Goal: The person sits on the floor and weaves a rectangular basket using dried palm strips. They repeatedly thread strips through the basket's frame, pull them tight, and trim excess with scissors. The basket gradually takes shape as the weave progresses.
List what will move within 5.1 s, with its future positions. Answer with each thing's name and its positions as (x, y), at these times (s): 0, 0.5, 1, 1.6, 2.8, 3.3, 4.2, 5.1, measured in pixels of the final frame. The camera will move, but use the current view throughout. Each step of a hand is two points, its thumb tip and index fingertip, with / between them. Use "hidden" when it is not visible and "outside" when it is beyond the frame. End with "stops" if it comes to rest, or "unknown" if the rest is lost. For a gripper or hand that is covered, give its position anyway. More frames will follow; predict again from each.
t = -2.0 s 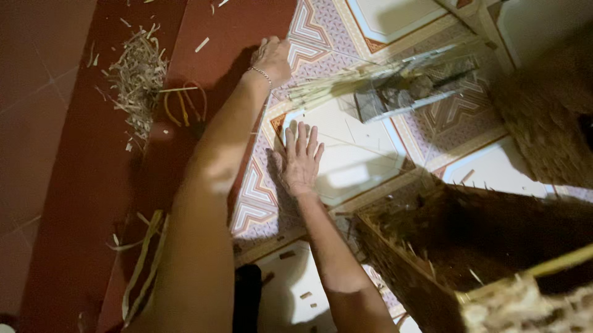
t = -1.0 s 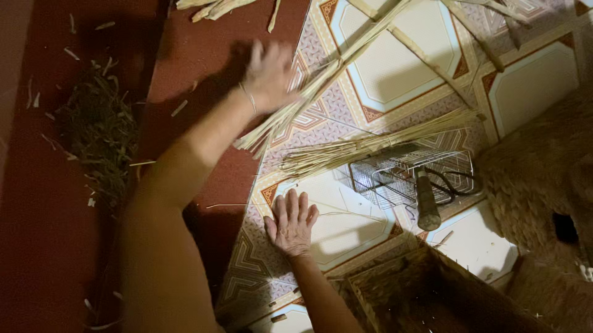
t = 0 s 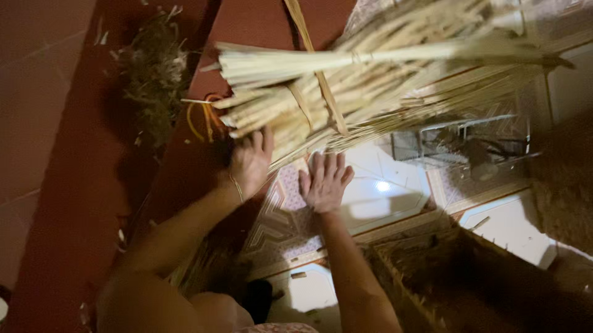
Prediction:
large tied bundle of dried strips: (357, 79) (326, 151) (323, 177) (320, 168) (295, 176) (294, 196) (295, 178) (282, 199)
slim bundle of pale flat strips: (357, 58) (357, 58) (357, 58) (265, 127) (248, 148) stops
slim bundle of thin reeds: (310, 142) hidden hidden (356, 176) (340, 211) (305, 324) stops
left hand: (260, 152)/(263, 126) (271, 226)/(265, 189) (277, 210)/(274, 176) (250, 149)/(253, 143) (278, 177)/(268, 151) (272, 204)/(273, 170) (277, 181)/(267, 164) (274, 184)/(264, 165)
right hand: (303, 170)/(320, 152) (320, 187)/(325, 175) (299, 208)/(316, 192) (311, 222)/(312, 208) (326, 221)/(341, 214) (305, 183)/(308, 186) (295, 190)/(298, 185) (308, 179)/(312, 179)

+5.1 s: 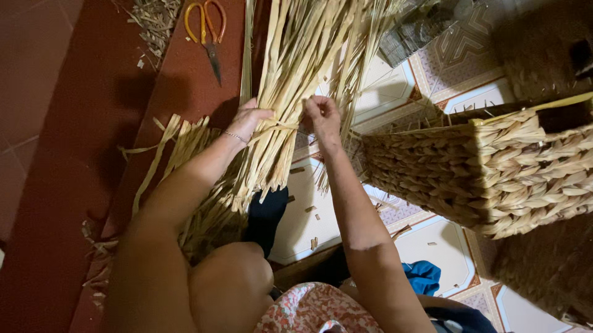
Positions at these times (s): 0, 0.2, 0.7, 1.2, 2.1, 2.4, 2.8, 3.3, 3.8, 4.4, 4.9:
large tied bundle of dried strips: (292, 79) (294, 78) (295, 85) (250, 74) stops
long dried palm strip: hidden (319, 78) (374, 40) (329, 77) (278, 86) (309, 130) (327, 175) (269, 289) (274, 312) (210, 103) (241, 229)
large black scissors: hidden hidden hidden hidden hidden hidden outside outside outside (396, 324) outside
left hand: (274, 114)/(260, 102) (274, 118)/(267, 104) (273, 123)/(271, 109) (249, 95)/(258, 88) (273, 96)/(288, 82) (307, 129)/(304, 125) (318, 201)/(318, 180) (268, 283)/(277, 283) (280, 295)/(288, 292) (274, 111)/(254, 104) (340, 197)/(340, 198)
right hand: (308, 102)/(312, 104) (305, 95)/(315, 104) (379, 23)/(381, 34) (344, 62)/(351, 67) (291, 127)/(293, 121) (392, 213)/(390, 194) (454, 300)/(450, 298) (393, 318)/(400, 315) (365, 329)/outside (389, 305)/(390, 304) outside

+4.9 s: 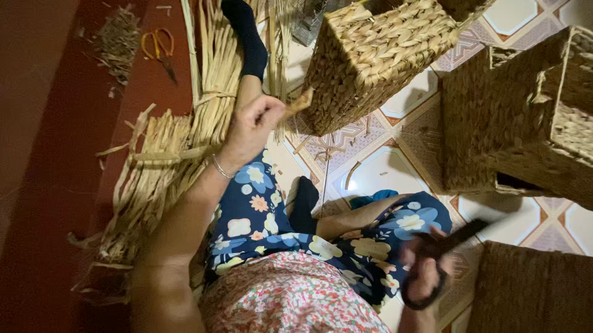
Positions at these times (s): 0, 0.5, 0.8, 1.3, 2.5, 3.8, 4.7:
long dried palm strip: (218, 146) (238, 153) (242, 154) (230, 141) (259, 173) (172, 171) (248, 194)
large black scissors: (443, 246) (352, 191) (352, 191) (332, 177) (326, 177) stops
left hand: (282, 109)/(285, 112) (328, 154)/(327, 147) (329, 155)/(326, 150) (321, 154)/(332, 150) (175, 99)/(184, 96) (133, 159)/(122, 158) (298, 193)/(303, 184)
right hand: (436, 253)/(431, 223) (358, 220)/(350, 175) (348, 205)/(347, 179) (328, 180)/(336, 170) (328, 182)/(332, 172) (314, 202)/(314, 192) (374, 171)/(375, 159)

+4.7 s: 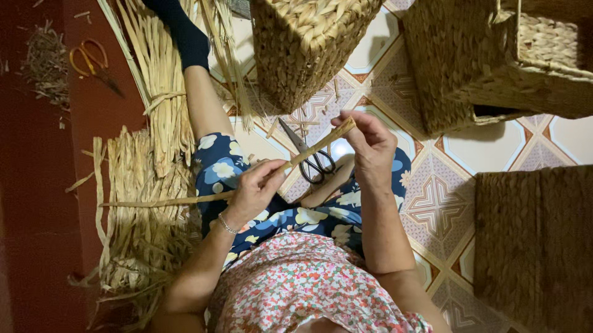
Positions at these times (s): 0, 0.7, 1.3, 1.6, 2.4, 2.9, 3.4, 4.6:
long dried palm strip: (232, 194) (238, 188) (232, 192) (229, 191) (221, 205) (225, 194) (225, 192) (289, 118)
left hand: (283, 173)/(284, 163) (297, 172)/(294, 168) (316, 158)/(313, 147) (314, 162)/(312, 154) (306, 163)/(303, 155) (312, 171)/(312, 159) (308, 169)/(304, 161) (228, 145)/(231, 117)
right hand: (348, 124)/(345, 111) (346, 139)/(351, 132) (328, 156)/(333, 152) (323, 159)/(330, 158) (319, 165)/(323, 156) (323, 165)/(327, 161) (317, 164)/(318, 160) (414, 121)/(402, 114)

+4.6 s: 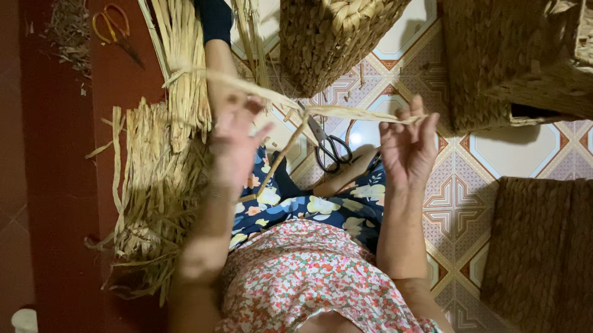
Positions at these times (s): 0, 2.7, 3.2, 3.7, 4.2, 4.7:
long dried palm strip: (301, 109) (411, 161) (468, 160) (386, 142) (327, 171) (234, 151)
left hand: (237, 135)/(242, 107) (282, 189)/(291, 196) (267, 163)/(270, 162) (278, 165)/(290, 157) (229, 142)/(234, 143) (60, 125)/(65, 132)

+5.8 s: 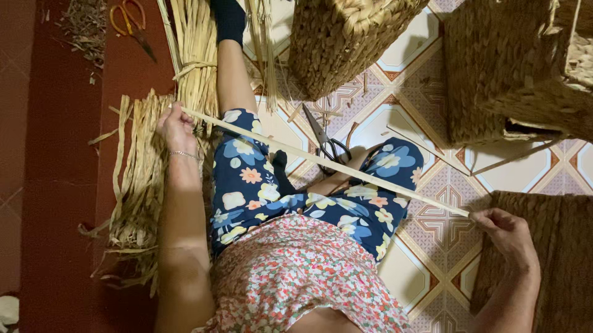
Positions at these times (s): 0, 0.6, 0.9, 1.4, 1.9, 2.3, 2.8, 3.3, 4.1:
long dried palm strip: (324, 162) (318, 168) (335, 165) (333, 182) (345, 189) (350, 197) (346, 206) (344, 205) (348, 223)
left hand: (175, 102)/(179, 103) (202, 111)/(202, 101) (349, 171)/(353, 165) (351, 175)/(355, 180) (353, 187)/(355, 196) (350, 197)/(350, 206) (387, 167)/(389, 159) (385, 157)/(384, 158) (397, 159)/(398, 150)
right hand: (477, 219)/(478, 218) (464, 200)/(470, 201) (475, 176)/(475, 168) (377, 159)/(369, 149) (424, 139)/(414, 131) (456, 133)/(443, 125) (418, 148)/(416, 140) (396, 164)/(408, 147) (392, 166)/(393, 161)

